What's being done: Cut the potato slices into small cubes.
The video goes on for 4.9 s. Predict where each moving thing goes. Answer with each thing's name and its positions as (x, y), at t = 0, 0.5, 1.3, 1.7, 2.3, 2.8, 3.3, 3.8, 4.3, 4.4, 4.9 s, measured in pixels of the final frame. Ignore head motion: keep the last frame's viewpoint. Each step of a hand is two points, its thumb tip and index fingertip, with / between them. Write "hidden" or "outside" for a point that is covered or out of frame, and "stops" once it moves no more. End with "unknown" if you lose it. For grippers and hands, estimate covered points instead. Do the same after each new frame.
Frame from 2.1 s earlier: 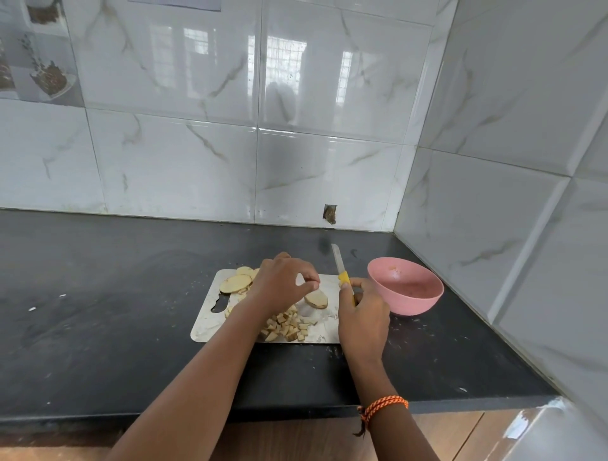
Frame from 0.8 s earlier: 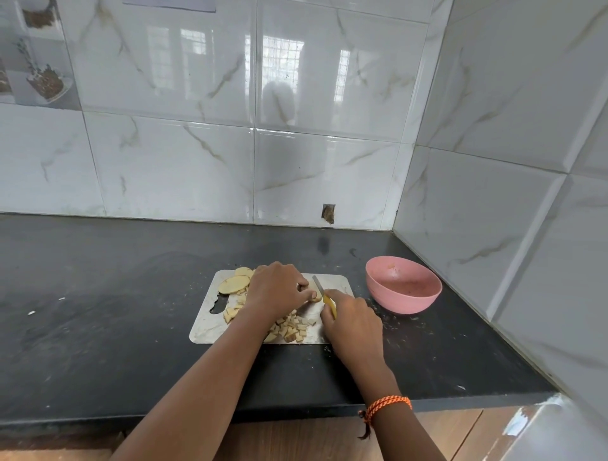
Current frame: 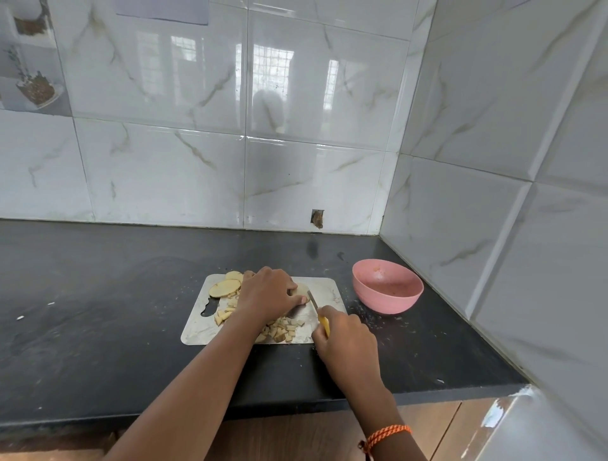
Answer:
yellow-handled knife: (321, 318) (319, 305) (308, 301) (318, 322) (310, 305) (313, 295) (306, 300) (309, 319) (312, 318) (309, 312) (306, 299)
right hand: (318, 320)/(318, 309) (320, 310)/(316, 298) (309, 304)/(305, 297) (317, 322)/(315, 316) (310, 310)/(308, 304) (314, 299)/(311, 292) (307, 300)/(305, 295) (309, 320)/(307, 318) (312, 319)/(308, 313) (309, 313)/(306, 311) (307, 301)/(304, 297)

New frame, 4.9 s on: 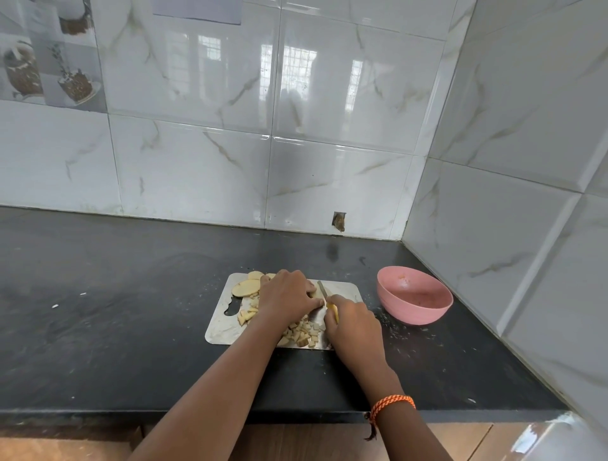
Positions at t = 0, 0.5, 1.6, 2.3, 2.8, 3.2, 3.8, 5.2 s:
yellow-handled knife: (330, 304) (328, 303) (334, 320) (326, 300) (327, 315) (343, 329) (328, 299) (341, 328)
right hand: (331, 306)/(328, 302) (330, 305)/(326, 302) (336, 324)/(331, 320) (329, 303)/(322, 298) (328, 316)/(323, 311) (345, 335)/(340, 327) (328, 302)/(324, 296) (344, 335)/(337, 323)

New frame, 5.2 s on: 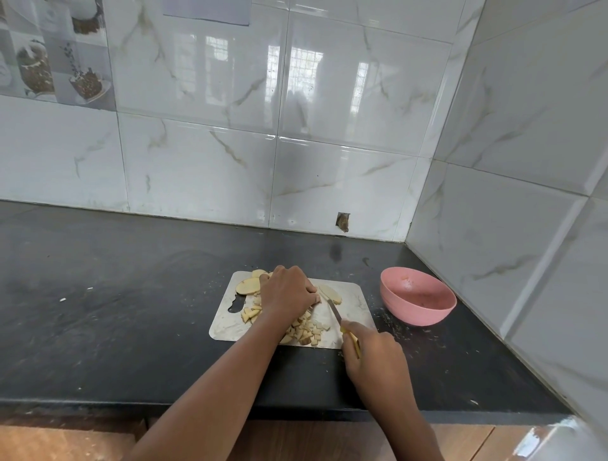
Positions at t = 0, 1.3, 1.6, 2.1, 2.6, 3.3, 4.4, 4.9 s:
yellow-handled knife: (344, 327) (326, 313) (340, 328) (328, 308) (326, 300) (333, 323) (362, 301) (360, 303)
left hand: (316, 293)/(312, 289) (309, 293)/(311, 293) (312, 293)/(312, 291) (311, 292)/(312, 291) (303, 291)/(307, 296) (312, 291)/(310, 294) (322, 290)/(337, 290) (327, 288)/(323, 294)
right hand: (347, 334)/(340, 322) (327, 315)/(323, 313) (342, 332)/(336, 320) (331, 312)/(326, 310) (328, 303)/(323, 299) (333, 326)/(330, 322) (365, 307)/(363, 300) (365, 304)/(361, 294)

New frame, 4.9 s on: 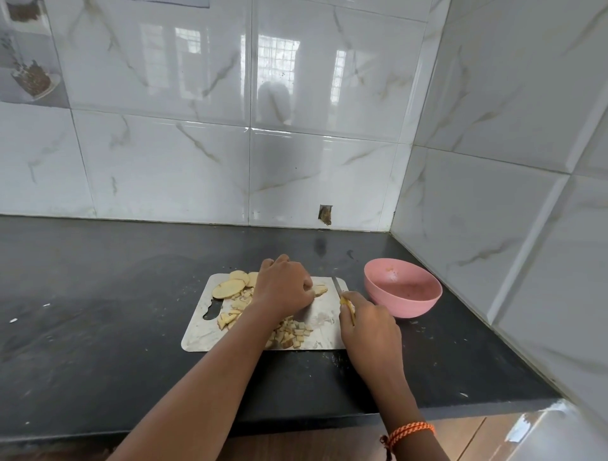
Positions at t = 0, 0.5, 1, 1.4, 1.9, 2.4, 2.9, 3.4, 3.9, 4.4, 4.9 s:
yellow-handled knife: (343, 299) (343, 301) (341, 301) (338, 306) (339, 307) (334, 307) (340, 298) (333, 300) (330, 298) (323, 301) (334, 325)
left hand: (310, 285)/(306, 291) (308, 278)/(313, 287) (306, 274)/(311, 280) (321, 290)/(322, 282) (293, 288)/(297, 279) (296, 289)/(300, 291) (300, 278)/(303, 283) (317, 288)/(306, 288) (316, 288)/(308, 285) (315, 287)/(303, 294) (313, 286)/(300, 284)
right hand: (347, 301)/(344, 290) (345, 300)/(342, 290) (344, 300)/(342, 292) (336, 305)/(338, 296) (336, 308)/(338, 299) (332, 310)/(334, 296) (341, 303)/(339, 294) (336, 307)/(331, 300) (339, 308)/(333, 284) (331, 313)/(325, 297) (337, 332)/(333, 310)

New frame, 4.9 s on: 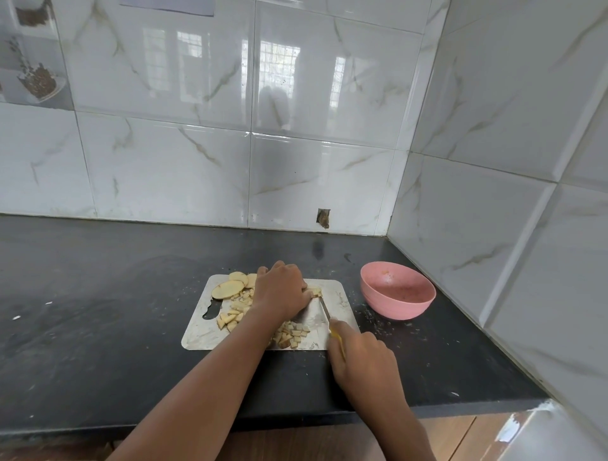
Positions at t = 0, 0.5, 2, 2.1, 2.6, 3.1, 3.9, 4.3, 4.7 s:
yellow-handled knife: (331, 325) (324, 296) (323, 321) (324, 311) (313, 301) (319, 319) (308, 307) (312, 315) (307, 297)
potato slice: (313, 293) (312, 292) (312, 292) (309, 291) (307, 292) (307, 291) (305, 290) (305, 290) (299, 289)
left hand: (311, 288)/(298, 286) (312, 288)/(301, 286) (307, 284)/(293, 282) (306, 286)/(294, 287) (302, 288)/(296, 288) (301, 286)/(296, 285) (293, 290)/(290, 293) (297, 287)/(292, 287) (281, 280)/(277, 290)
right hand: (334, 333)/(330, 311) (328, 306)/(324, 287) (326, 327)/(321, 305) (327, 319)/(322, 297) (319, 309)/(312, 290) (321, 326)/(315, 305) (309, 309)/(304, 292) (314, 319)/(310, 311) (313, 307)/(309, 285)

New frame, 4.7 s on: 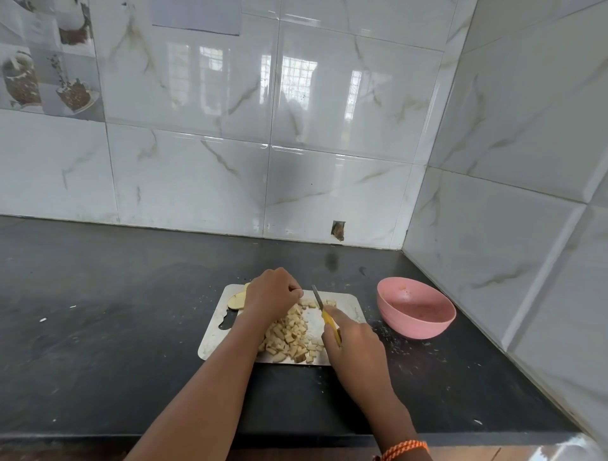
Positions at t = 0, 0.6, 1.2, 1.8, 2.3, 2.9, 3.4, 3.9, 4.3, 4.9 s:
yellow-handled knife: (324, 312) (320, 320) (331, 316) (321, 325) (328, 335) (331, 323) (328, 332) (323, 309) (328, 309) (334, 305)
left hand: (296, 292)/(292, 303) (303, 299)/(297, 306) (304, 295)/(304, 301) (299, 296)/(301, 303) (296, 302)/(296, 306) (295, 290)/(309, 294) (283, 291)/(302, 304) (296, 280)/(305, 287) (293, 295)/(304, 284) (255, 296)/(256, 291)
right hand: (329, 323)/(325, 299) (322, 323)/(317, 306) (336, 324)/(331, 302) (324, 327)/(319, 306) (333, 343)/(326, 322) (335, 325)/(333, 308) (332, 338)/(329, 318) (335, 318)/(329, 310) (343, 317)/(335, 317) (348, 316)/(342, 317)

